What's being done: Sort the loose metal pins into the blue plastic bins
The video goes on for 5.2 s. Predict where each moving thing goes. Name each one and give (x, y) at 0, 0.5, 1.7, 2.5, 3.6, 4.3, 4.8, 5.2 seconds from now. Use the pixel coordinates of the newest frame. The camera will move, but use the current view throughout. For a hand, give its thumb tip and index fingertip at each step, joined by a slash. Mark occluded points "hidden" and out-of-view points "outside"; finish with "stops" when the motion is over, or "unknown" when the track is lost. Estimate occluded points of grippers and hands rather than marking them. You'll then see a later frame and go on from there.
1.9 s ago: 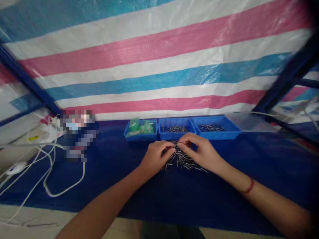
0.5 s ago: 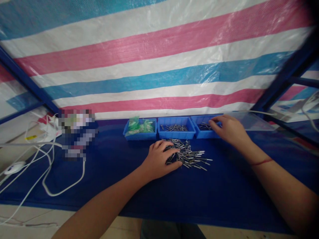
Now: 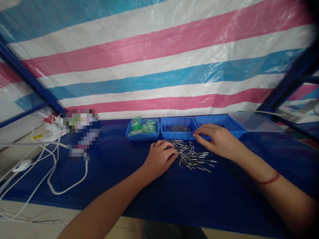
left hand: (177, 156)/(179, 156) (174, 152)/(175, 151) (180, 151)/(180, 147) (176, 147)/(177, 147) (178, 157)/(178, 150) (176, 151)/(176, 150) (172, 145)/(175, 143) (179, 150)/(181, 151)
right hand: (195, 137)/(193, 137) (182, 157)/(182, 157) (176, 153)/(183, 160) (175, 152)/(174, 155) (209, 122)/(211, 117) (181, 150)/(176, 150) (182, 145)/(180, 145) (182, 146)/(181, 146)

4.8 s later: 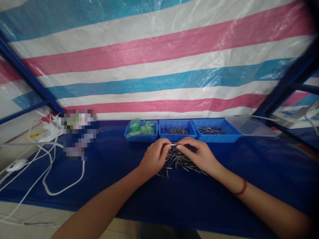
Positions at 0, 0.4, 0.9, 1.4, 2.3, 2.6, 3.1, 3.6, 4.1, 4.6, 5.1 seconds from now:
thin metal pin: (172, 145) (176, 147) (190, 128) hidden hidden hidden hidden hidden hidden hidden hidden
thin metal pin: hidden hidden hidden hidden (178, 146) (174, 147) (174, 146) (203, 124) hidden hidden hidden
left hand: (169, 147)/(172, 145) (176, 152)/(178, 153) (177, 156)/(176, 147) (174, 157)/(175, 156) (170, 148)/(174, 146) (170, 147)/(171, 140) (170, 146)/(173, 146) (176, 157)/(175, 149) (172, 156)/(172, 156) (170, 152)/(169, 153) (171, 149)/(173, 149)
right hand: (178, 147)/(176, 147) (178, 148)/(178, 148) (194, 132)/(192, 133) (202, 129)/(202, 129) (176, 149)/(176, 149) (176, 149)/(174, 153) (177, 150)/(176, 149) (206, 125)/(205, 127) (203, 128)/(204, 129) (176, 156)/(171, 153) (175, 155)/(173, 154)

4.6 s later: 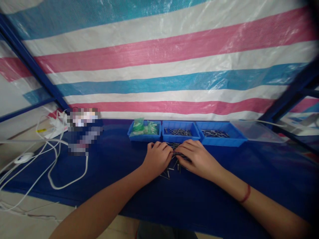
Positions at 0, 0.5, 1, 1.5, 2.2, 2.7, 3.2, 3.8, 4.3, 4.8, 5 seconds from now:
thin metal pin: hidden (177, 150) (177, 148) (182, 143) hidden hidden hidden hidden hidden hidden hidden
left hand: (174, 153)/(172, 154) (174, 149)/(176, 149) (175, 147)/(176, 148) (176, 152)/(177, 148) (174, 157)/(174, 157) (175, 158)/(173, 158) (176, 153)/(177, 154) (176, 150)/(177, 149) (179, 154)/(180, 157) (179, 155)/(180, 156) (177, 152)/(177, 153)
right hand: (179, 157)/(175, 154) (179, 155)/(176, 155) (179, 151)/(179, 154) (190, 143)/(189, 145) (210, 130)/(211, 132) (183, 156)/(183, 158) (179, 156)/(178, 158) (179, 151)/(176, 151) (180, 150)/(181, 152) stops

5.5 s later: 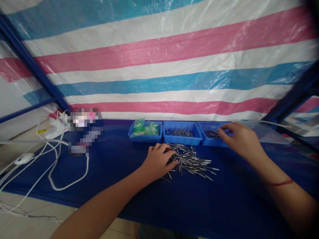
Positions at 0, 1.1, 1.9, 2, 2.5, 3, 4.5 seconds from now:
thin metal pin: hidden (183, 149) (186, 141) (199, 130) hidden hidden hidden
left hand: (179, 162)/(177, 154) (177, 154)/(178, 152) (180, 157)/(181, 152) (181, 160)/(181, 153) (178, 160)/(177, 161) (178, 151)/(178, 151) (181, 162)/(181, 156)
right hand: (219, 130)/(220, 130) (186, 152)/(185, 152) (194, 144)/(191, 146) (206, 135)/(205, 136) (208, 133)/(207, 132) (181, 158)/(178, 158) (222, 129)/(222, 130)

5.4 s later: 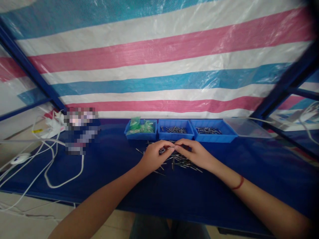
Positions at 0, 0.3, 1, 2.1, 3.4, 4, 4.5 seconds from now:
left hand: (173, 150)/(175, 148) (172, 148)/(175, 143) (171, 149)/(170, 145) (171, 151)/(171, 152) (169, 146)/(172, 146) (172, 158)/(172, 153) (170, 154)/(171, 155)
right hand: (175, 148)/(173, 151) (177, 145)/(175, 148) (176, 148)/(175, 147) (176, 153)/(174, 148) (173, 151)/(172, 149) (209, 127)/(210, 128) (194, 133)/(191, 135)

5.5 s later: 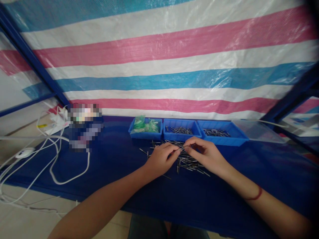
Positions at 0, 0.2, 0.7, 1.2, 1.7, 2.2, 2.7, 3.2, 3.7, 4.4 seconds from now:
thin metal pin: hidden hidden hidden hidden hidden (180, 153) (182, 149) (181, 148) (180, 145) hidden
left hand: (180, 152)/(182, 153) (180, 153)/(181, 155) (180, 152)/(180, 147) (181, 163)/(180, 159) (181, 162)/(178, 159) (179, 153)/(178, 153) (180, 153)/(181, 155) (180, 151)/(181, 153) (179, 150)/(178, 146) (167, 187)/(163, 149)
right hand: (185, 147)/(184, 148) (183, 148)/(183, 150) (186, 148)/(185, 150) (223, 131)/(227, 134) (199, 137)/(198, 139) (182, 155)/(180, 158) (183, 149)/(182, 149) (184, 148)/(183, 148) (185, 147)/(183, 147) (209, 163)/(201, 146)

